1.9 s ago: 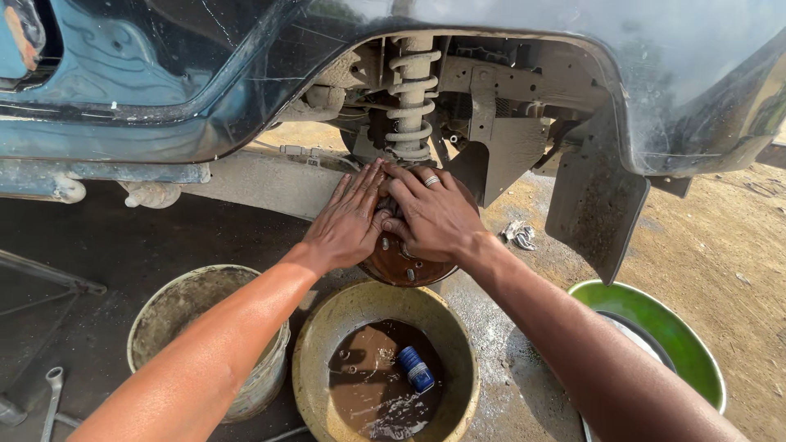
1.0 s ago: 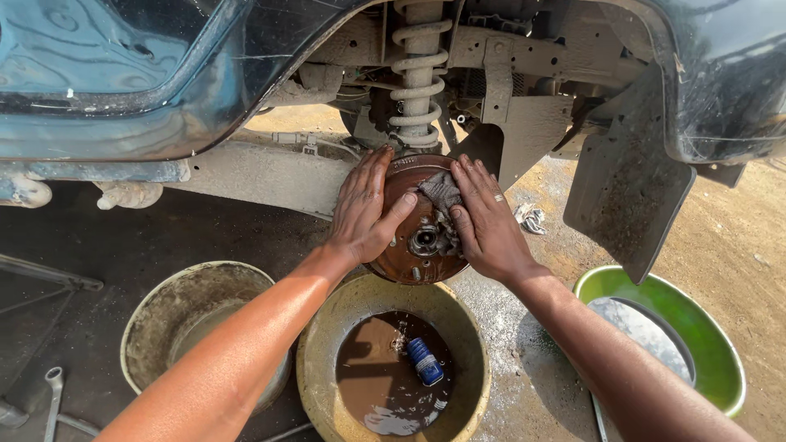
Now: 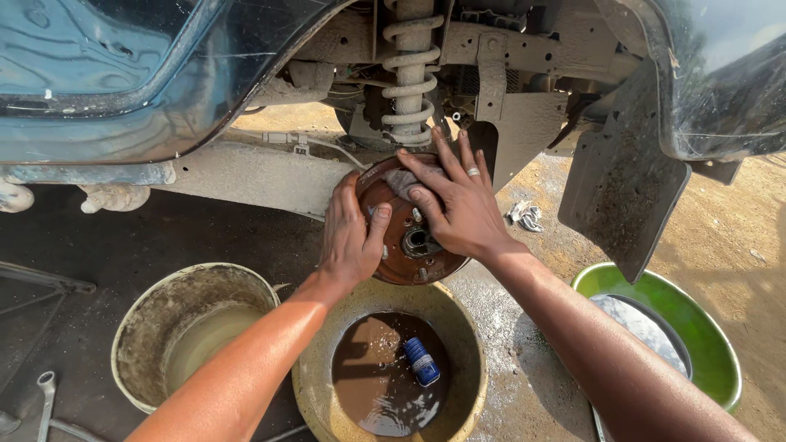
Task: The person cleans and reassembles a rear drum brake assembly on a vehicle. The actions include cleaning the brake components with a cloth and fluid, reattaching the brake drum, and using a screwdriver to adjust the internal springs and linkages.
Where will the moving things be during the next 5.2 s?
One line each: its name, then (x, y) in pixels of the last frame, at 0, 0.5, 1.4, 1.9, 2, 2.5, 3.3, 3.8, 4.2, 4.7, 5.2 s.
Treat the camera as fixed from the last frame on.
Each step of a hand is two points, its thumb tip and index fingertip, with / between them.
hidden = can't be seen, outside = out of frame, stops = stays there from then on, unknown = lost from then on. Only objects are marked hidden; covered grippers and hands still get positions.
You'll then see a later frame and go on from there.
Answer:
dark gray cleaning cloth: (405, 185) (448, 201) (417, 182) (424, 175) (444, 183) (448, 187) (475, 211) (448, 211) (467, 217) (444, 176) (425, 180)
left hand: (387, 204)/(356, 172) (434, 191)/(421, 148) (373, 194)/(349, 193) (372, 216)/(349, 202) (372, 217)/(348, 205) (373, 233)/(340, 222) (381, 234)/(334, 217) (378, 269)/(355, 249) (388, 209)/(350, 160) (371, 233)/(328, 221) (369, 222)/(339, 186)
right hand: (411, 192)/(401, 157) (443, 205)/(451, 160) (405, 201)/(438, 128) (411, 184)/(448, 119) (434, 193)/(476, 135) (429, 205)/(492, 139) (474, 215)/(510, 217) (414, 225)/(506, 147) (443, 215)/(517, 213) (431, 152)/(502, 112) (416, 169)/(447, 126)

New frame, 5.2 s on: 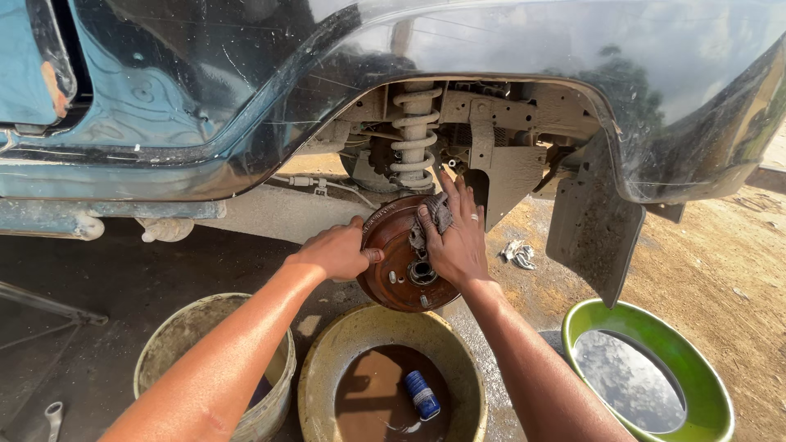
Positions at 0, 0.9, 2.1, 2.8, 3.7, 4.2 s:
dark gray cleaning cloth: (430, 222) (473, 244) (483, 268) (484, 240) (417, 271) (416, 274)
left hand: (383, 257)/(356, 226) (381, 271)/(354, 250) (391, 286)/(355, 219) (383, 284)/(346, 219) (385, 290)/(338, 230) (387, 294)/(340, 240)
right hand: (423, 214)/(447, 178) (489, 229)/(507, 212) (457, 258)/(492, 233) (475, 265)/(488, 228) (443, 293)/(421, 261) (424, 290)/(429, 289)

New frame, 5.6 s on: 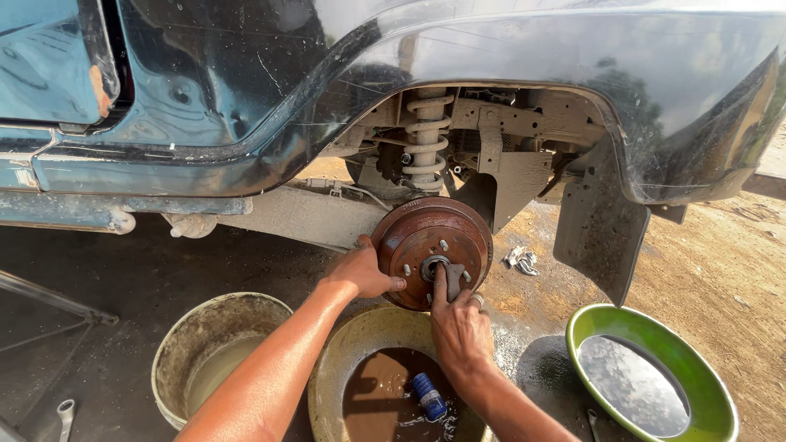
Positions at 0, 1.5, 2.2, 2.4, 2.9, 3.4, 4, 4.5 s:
rusty brake drum: (431, 253) (428, 249) (429, 253) (431, 254) (430, 251) (430, 252) (434, 259) (423, 334)
dark gray cleaning cloth: (452, 277) (449, 279) (479, 351) (502, 372) (483, 412) stops
left hand: (404, 288)/(357, 236) (408, 286)/(362, 241) (413, 278)/(361, 233) (414, 279)/(364, 237) (412, 275)/(365, 230) (393, 239)/(379, 246) (377, 236)/(368, 258) (374, 288)/(364, 300)
right hand: (447, 312)/(447, 265) (476, 298)/(449, 284) (491, 333)/(477, 315) (495, 326)/(485, 309) (493, 249)/(488, 239) (490, 249)/(484, 249) (493, 252)/(488, 254) (483, 279)/(469, 292)

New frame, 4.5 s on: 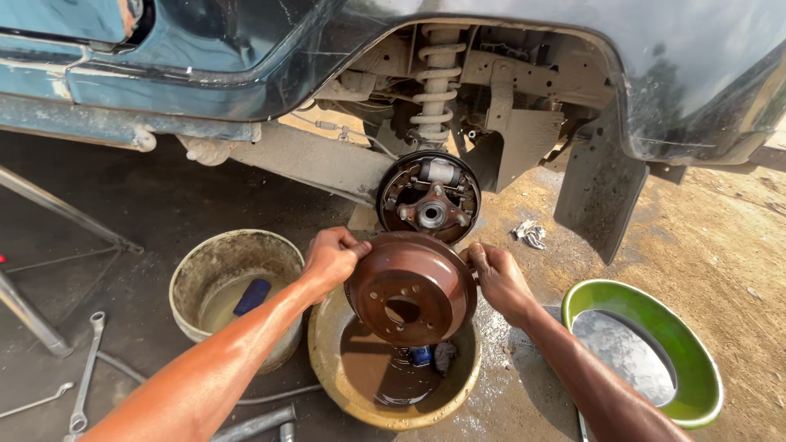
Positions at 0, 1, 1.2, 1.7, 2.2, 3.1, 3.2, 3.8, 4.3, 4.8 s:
rusty brake drum: (410, 290) (410, 365) (395, 355) stops
left hand: (367, 243)/(357, 254) (366, 336)/(373, 336) (373, 319)/(397, 307) (393, 312)/(414, 293) (397, 306)/(411, 300) (506, 366)/(505, 357) (509, 373)/(508, 364) (447, 351)/(443, 344) (383, 332)/(386, 325) (304, 305)/(312, 292)
right hand: (474, 241)/(461, 255) (461, 339)/(448, 345) (467, 319)/(444, 310) (471, 309)/(457, 299) (464, 322)/(455, 319) outside outside outside (456, 334)/(454, 329) (458, 369)/(458, 371)

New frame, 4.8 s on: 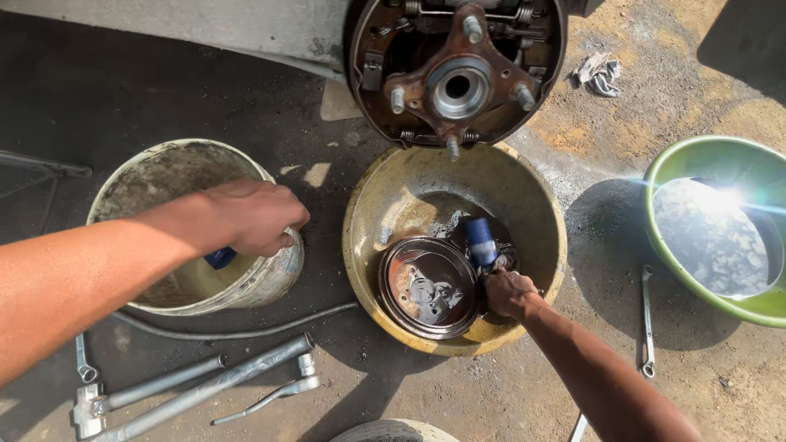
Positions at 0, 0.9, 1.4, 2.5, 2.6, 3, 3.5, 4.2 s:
thin metal rod: hidden hidden (230, 309) (129, 318) (134, 323) (115, 299) (152, 225) hidden
green-handled screwdriver: hidden hidden hidden hidden outside outside outside (419, 62)
left hand: (286, 246)/(298, 226) (148, 177)/(152, 175) outside outside outside outside (40, 241)/(60, 233) (382, 60)/(379, 70)
right hand: (495, 291)/(495, 291) (447, 249)/(453, 251) (203, 331)/(188, 320) (83, 335)/(74, 330) (89, 338)/(82, 330) (73, 323)/(66, 316) (31, 287)/(67, 236) (485, 82)/(487, 47)

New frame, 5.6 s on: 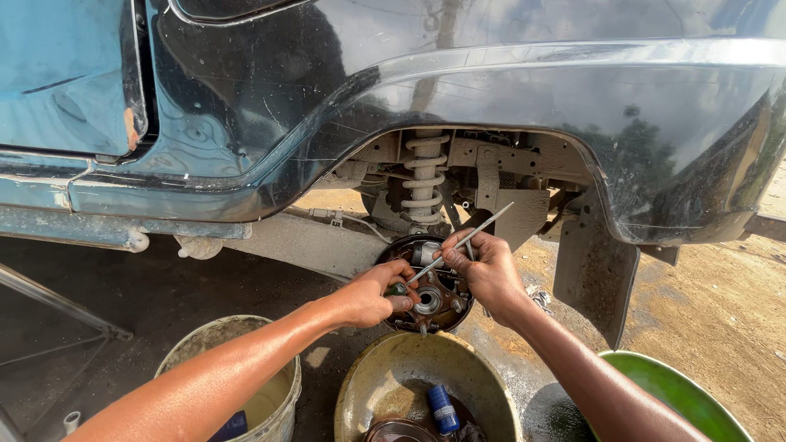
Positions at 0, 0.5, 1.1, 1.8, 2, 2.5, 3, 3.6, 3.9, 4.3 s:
thin metal rod: (470, 252) (463, 259) (466, 270) (509, 258) (518, 266) (551, 264) (590, 262) (603, 276) (598, 263) (598, 272)
green-handled screwdriver: (442, 258) (439, 258) (425, 260) (450, 262) (461, 271) (483, 267) (473, 269) (472, 265) (470, 265) (474, 271)
left hand: (411, 305)/(412, 289) (425, 301)/(429, 274) (438, 271)/(433, 243) (391, 242)/(396, 244) (402, 260)/(404, 263) (410, 272)/(409, 272) (396, 292)/(397, 301) (393, 290)/(396, 294) (400, 296)/(397, 295) (410, 282)/(411, 288)
right hand: (445, 251)/(443, 250) (432, 264)/(436, 265) (435, 255)/(436, 258) (488, 270)/(483, 267) (479, 277)/(484, 269) (500, 277)/(510, 268) (477, 278)/(488, 267) (487, 272)/(499, 266) (482, 273)/(491, 264) (486, 283)/(494, 270)

